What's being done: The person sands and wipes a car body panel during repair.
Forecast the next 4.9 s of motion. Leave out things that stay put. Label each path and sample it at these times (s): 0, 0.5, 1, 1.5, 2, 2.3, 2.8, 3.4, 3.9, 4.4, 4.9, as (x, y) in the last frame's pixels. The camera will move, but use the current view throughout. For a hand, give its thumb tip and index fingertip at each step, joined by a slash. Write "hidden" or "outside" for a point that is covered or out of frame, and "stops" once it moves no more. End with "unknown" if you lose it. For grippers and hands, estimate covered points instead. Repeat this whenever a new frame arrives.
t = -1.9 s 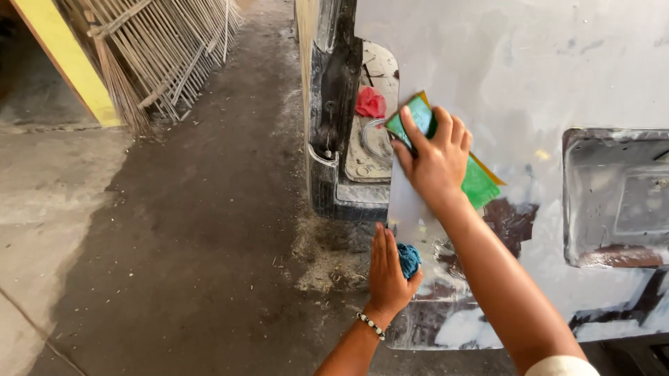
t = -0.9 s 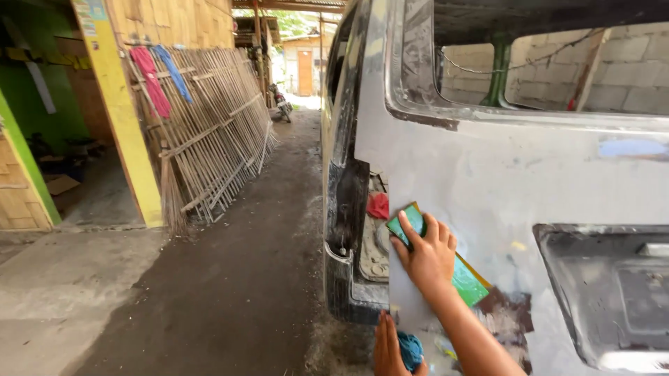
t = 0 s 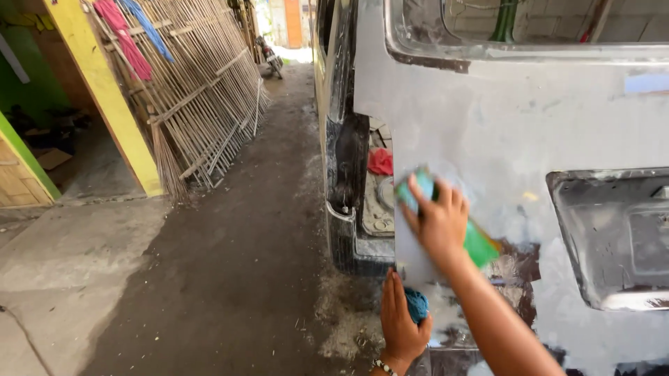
green sanding block: (446, 219) (444, 210) (436, 220) (442, 207) (430, 233) (439, 237) (431, 219) (443, 208) (446, 229) (447, 238) (455, 225)
right hand: (402, 215)/(408, 191) (397, 204)/(402, 179) (390, 218)/(393, 191) (396, 201)/(401, 174) (384, 231)/(385, 204) (393, 233)/(394, 207) (382, 216)/(383, 189) (397, 204)/(404, 176) (401, 225)/(408, 201) (400, 233)/(406, 207) (410, 221)/(419, 196)

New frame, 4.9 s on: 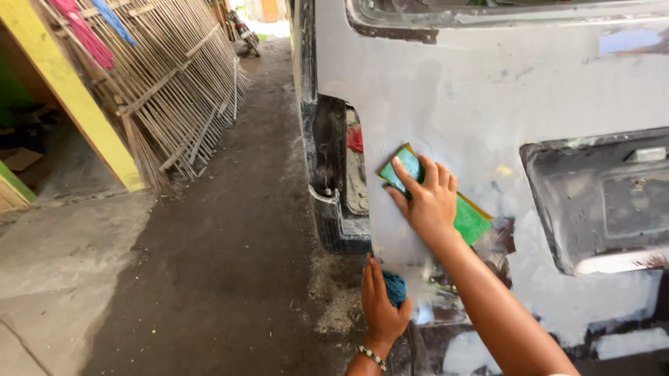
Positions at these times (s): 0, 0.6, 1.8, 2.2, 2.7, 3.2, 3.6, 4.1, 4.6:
green sanding block: (434, 195) (445, 243) (472, 241) (476, 269) (473, 267) (494, 273) (505, 266) (512, 268) (516, 265)
blue rag: (393, 288) (397, 291) (398, 292) (400, 291) (402, 291) (427, 287) (443, 188) (445, 214) (421, 182)
left hand: (404, 292)/(372, 258) (406, 293)/(374, 259) (405, 294)/(375, 261) (407, 295)/(376, 260) (408, 295)/(378, 261) (434, 293)/(433, 265) (451, 188)/(442, 153) (440, 208)/(443, 176) (423, 177)/(404, 149)
right hand: (389, 194)/(396, 168) (400, 234)/(405, 209) (425, 239)/(429, 215) (426, 255)/(433, 231) (425, 259)/(431, 235) (457, 263)/(472, 238) (478, 242)/(506, 221) stops

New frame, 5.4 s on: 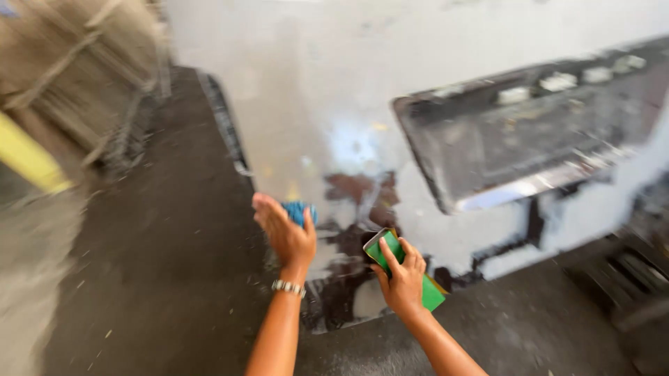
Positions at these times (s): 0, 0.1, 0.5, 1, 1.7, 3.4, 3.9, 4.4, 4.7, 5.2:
green sanding block: (403, 272) (424, 283) (483, 303) (622, 299) outside hidden hidden hidden outside outside
blue rag: (299, 214) (332, 246) (431, 264) (540, 228) outside hidden hidden outside outside outside
left hand: (312, 210)/(271, 195) (341, 244)/(308, 222) (441, 273)/(434, 238) (548, 238)/(553, 203) outside unknown
right hand: (376, 265)/(384, 240) (395, 271)/(409, 246) (472, 284)/(494, 263) (628, 267)/(648, 256) outside unknown

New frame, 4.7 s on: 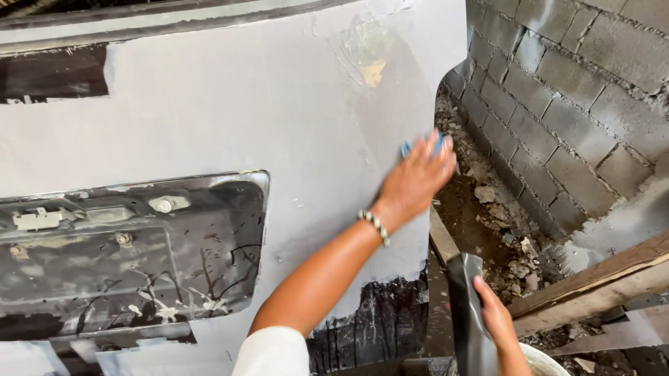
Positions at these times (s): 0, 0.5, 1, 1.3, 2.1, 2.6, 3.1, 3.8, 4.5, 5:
green sanding block: (471, 316) (406, 232) (405, 217) (431, 92) (419, 174) (424, 81) (400, 190) (426, 123) (416, 131) (424, 112)
blue rag: (426, 149) (329, 77) (325, 69) (328, 71) (324, 73) (324, 71) (322, 68) (322, 73) (325, 81) (333, 88)
left hand: (425, 171)/(452, 150) (342, 98)/(359, 72) (333, 98)/(355, 68) (339, 99)/(360, 70) (341, 98)/(358, 62) (341, 98)/(355, 63) (337, 98)/(354, 68) (338, 103)/(353, 65) (340, 104)/(349, 64) (346, 113)/(353, 66)
right hand: (480, 278)/(458, 286) (383, 221)/(398, 193) (382, 210)/(388, 183) (394, 106)/(407, 68) (388, 173)/(391, 142) (387, 95)/(390, 53) (373, 188)/(382, 157) (388, 137)/(398, 103) (381, 132)/(393, 96) (384, 107)/(399, 69)

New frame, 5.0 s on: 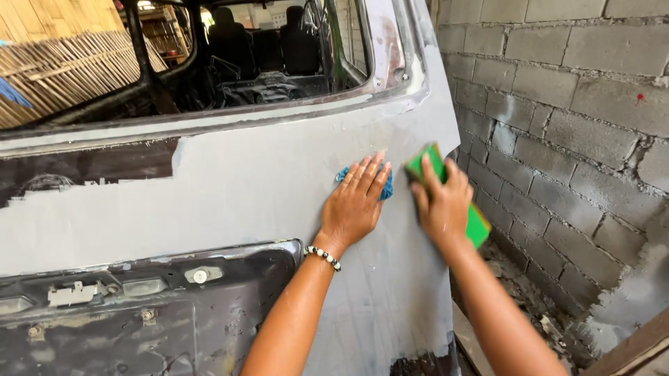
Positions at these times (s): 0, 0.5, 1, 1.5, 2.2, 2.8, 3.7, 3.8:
green sanding block: (447, 196) (449, 204) (447, 213) (450, 225) (460, 303) (454, 241) (456, 297) (454, 270)
blue rag: (370, 181) (374, 196) (374, 221) (375, 226) stops
left hand: (381, 200)/(387, 164) (387, 219)/(390, 182) (383, 241)/(400, 213) (384, 246)/(398, 216) stops
right hand: (412, 193)/(422, 163) (413, 200)/(425, 172) (414, 216)/(424, 187) (418, 231)/(427, 205) (428, 301)/(435, 277) (423, 246)/(431, 218) (449, 301)/(457, 272) (445, 275)/(454, 247)

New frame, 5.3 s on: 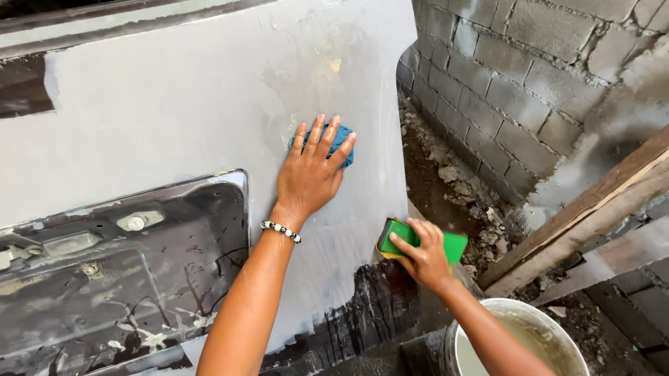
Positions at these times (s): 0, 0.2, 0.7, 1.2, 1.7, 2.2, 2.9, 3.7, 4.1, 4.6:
green sanding block: (422, 242) (416, 191) (419, 226) (385, 255) (376, 242) (399, 172) (331, 259) (387, 246) (366, 271) (374, 283)
blue rag: (329, 144) (330, 149) (328, 149) (331, 154) (331, 169) (311, 189) (356, 103) (296, 249) (300, 254) (306, 260)
left hand: (341, 167)/(355, 136) (341, 168)/(354, 138) (340, 171)/(353, 139) (341, 173)/(354, 143) (335, 188)/(352, 161) (310, 210)/(325, 181) (368, 118)/(358, 70) (306, 256)/(321, 229) (341, 130)/(358, 98) (299, 256)/(318, 233)
right hand: (395, 253)/(393, 231) (390, 206)/(389, 181) (393, 235)/(395, 211) (365, 251)/(390, 222) (351, 244)/(373, 218) (382, 183)/(403, 158) (313, 258)/(337, 236) (371, 233)/(405, 216) (350, 259)/(378, 240) (356, 266)/(384, 251)

